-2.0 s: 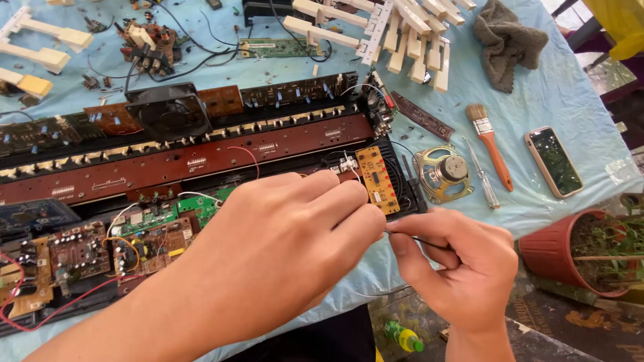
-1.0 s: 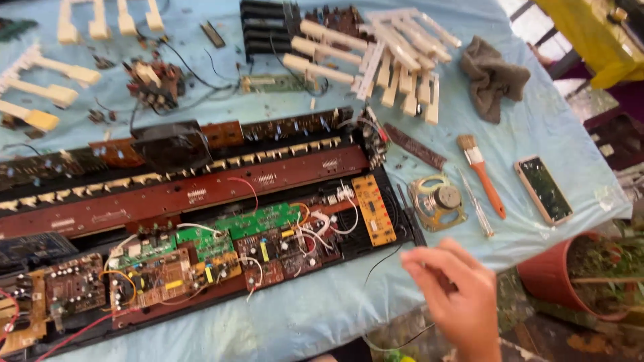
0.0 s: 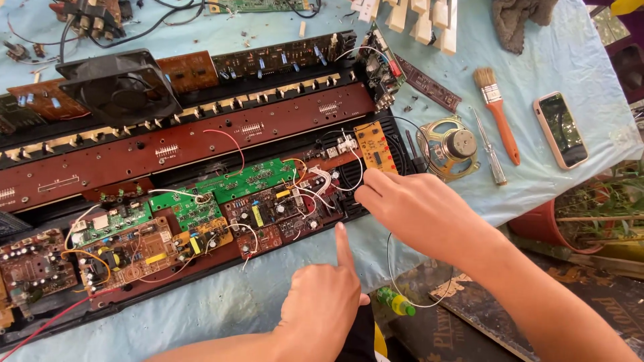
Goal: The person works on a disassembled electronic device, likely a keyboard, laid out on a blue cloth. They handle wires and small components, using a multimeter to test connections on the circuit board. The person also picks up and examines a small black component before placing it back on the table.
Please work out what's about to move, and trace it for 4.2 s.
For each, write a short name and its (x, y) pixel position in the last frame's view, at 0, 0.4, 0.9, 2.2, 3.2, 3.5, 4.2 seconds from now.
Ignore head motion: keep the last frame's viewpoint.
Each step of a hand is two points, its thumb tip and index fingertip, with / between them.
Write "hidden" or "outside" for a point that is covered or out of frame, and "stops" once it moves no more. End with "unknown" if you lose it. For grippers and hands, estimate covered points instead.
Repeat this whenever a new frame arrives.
thin black and white wire: (390, 269) (398, 265) (400, 273) (385, 279) (399, 276) (415, 288) (423, 289)
left hand: (363, 300)/(338, 229) (363, 300)/(337, 228) (362, 299)/(336, 228) (358, 297)/(336, 230) (398, 283)/(363, 277) (391, 274)/(393, 271) (389, 273)/(370, 299)
right hand: (389, 204)/(381, 208) (408, 188)/(399, 193) (401, 193)/(395, 198) (373, 187)/(371, 201) (419, 234)/(414, 244) (431, 273)/(423, 269) (432, 278)/(429, 263)

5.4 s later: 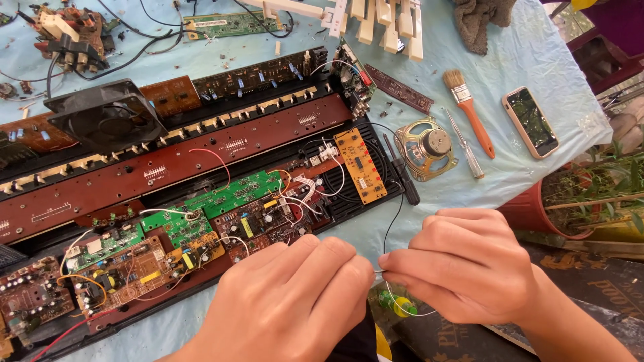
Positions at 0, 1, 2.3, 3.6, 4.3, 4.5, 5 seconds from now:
thin black and white wire: (386, 280) (390, 280) (391, 283) (390, 260) (393, 262) (391, 260) (389, 258)
left hand: (359, 269)/(337, 295) (364, 274)/(362, 280) (353, 270)/(359, 269) (374, 286)/(371, 287) (373, 282)/(363, 290) (374, 278)/(355, 289) (361, 274)/(363, 275)
right hand: (387, 276)/(385, 258) (397, 287)/(391, 267) (395, 282)/(391, 265) (397, 290)/(392, 273) (397, 290)/(391, 272) (393, 289)/(389, 270) (392, 284)/(392, 269)

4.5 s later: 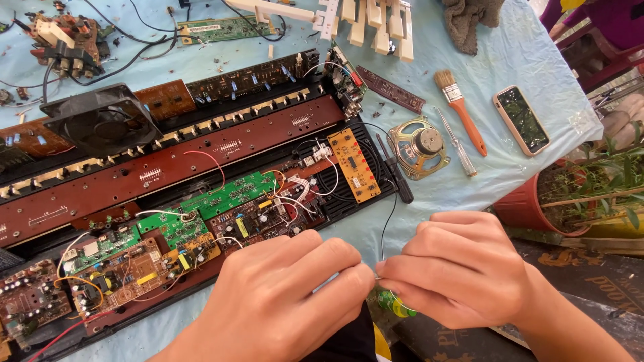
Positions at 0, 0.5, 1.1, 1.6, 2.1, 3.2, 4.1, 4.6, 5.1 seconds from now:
thin black and white wire: (382, 255) (380, 253) (385, 280) (385, 281) (384, 255) (385, 280) (391, 284) (391, 285) (384, 257)
left hand: (365, 273)/(347, 284) (351, 269)/(354, 270) (364, 271)/(352, 273) (363, 268)/(327, 294) (366, 276)/(326, 301) (366, 283)/(359, 280) (370, 285)/(361, 278) (377, 268)/(341, 301) (372, 276)/(362, 273)
right hand: (385, 284)/(381, 266) (384, 280)/(384, 265) (385, 266)/(382, 260) (388, 270)/(381, 259) (384, 280)/(386, 259) (393, 279)/(396, 263) stops

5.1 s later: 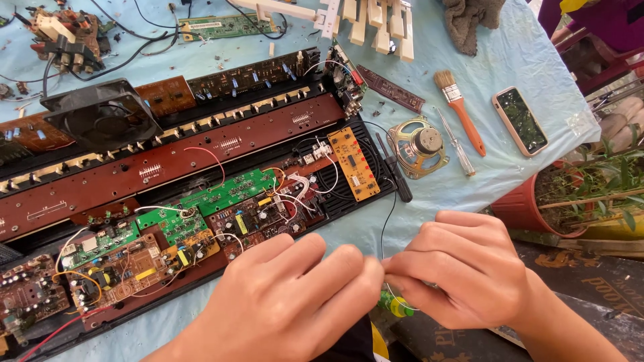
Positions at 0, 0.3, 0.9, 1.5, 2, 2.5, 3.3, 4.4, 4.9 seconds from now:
thin black and white wire: (382, 253) (382, 253) (385, 279) (385, 283) (388, 291) stops
left hand: (370, 271)/(360, 269) (366, 270)/(361, 270) (365, 269)/(359, 268) (365, 273)/(357, 276) (368, 273)/(359, 278) (375, 278)/(345, 293) (371, 276)/(349, 283) stops

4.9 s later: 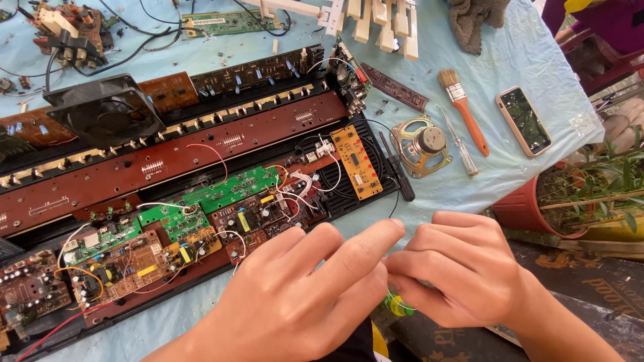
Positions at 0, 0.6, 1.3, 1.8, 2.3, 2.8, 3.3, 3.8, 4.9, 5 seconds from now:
thin black and white wire: (388, 292) (389, 275) (390, 276) (387, 273) (388, 274) (384, 270) (384, 274) (385, 284) (384, 274) (384, 274)
left hand: (377, 274)/(352, 283) (376, 277)/(355, 280) (376, 276)/(356, 280) (353, 256)/(347, 275) (365, 274)/(339, 279) (366, 270)/(350, 271) (368, 254)/(369, 254) (373, 265)/(359, 274) (370, 267)/(353, 270) (369, 266)/(350, 273)
right hand: (387, 276)/(393, 262) (399, 270)/(400, 258) (400, 275)/(402, 260) (405, 267)/(406, 255) (408, 266)/(407, 255) (399, 260)/(399, 251) (398, 260)/(402, 250) (396, 263)/(400, 253) (401, 261)/(403, 252) (399, 260)/(401, 251)

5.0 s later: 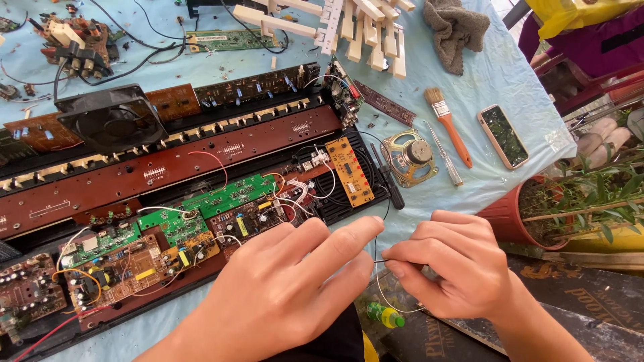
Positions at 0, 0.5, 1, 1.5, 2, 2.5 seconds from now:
thin black and white wire: (376, 271) (385, 278) (374, 259) (380, 266) (371, 278) (409, 255)
left hand: (364, 261)/(346, 269) (362, 267)/(360, 247) (344, 257)/(347, 255) (380, 283)/(376, 247) (347, 268)/(350, 266) (350, 289)/(358, 271)
right hand: (391, 259)/(392, 252) (382, 257)/(384, 251) (390, 262)/(389, 256) (385, 269)/(385, 261) (379, 282)/(381, 272) (394, 283)/(392, 274)

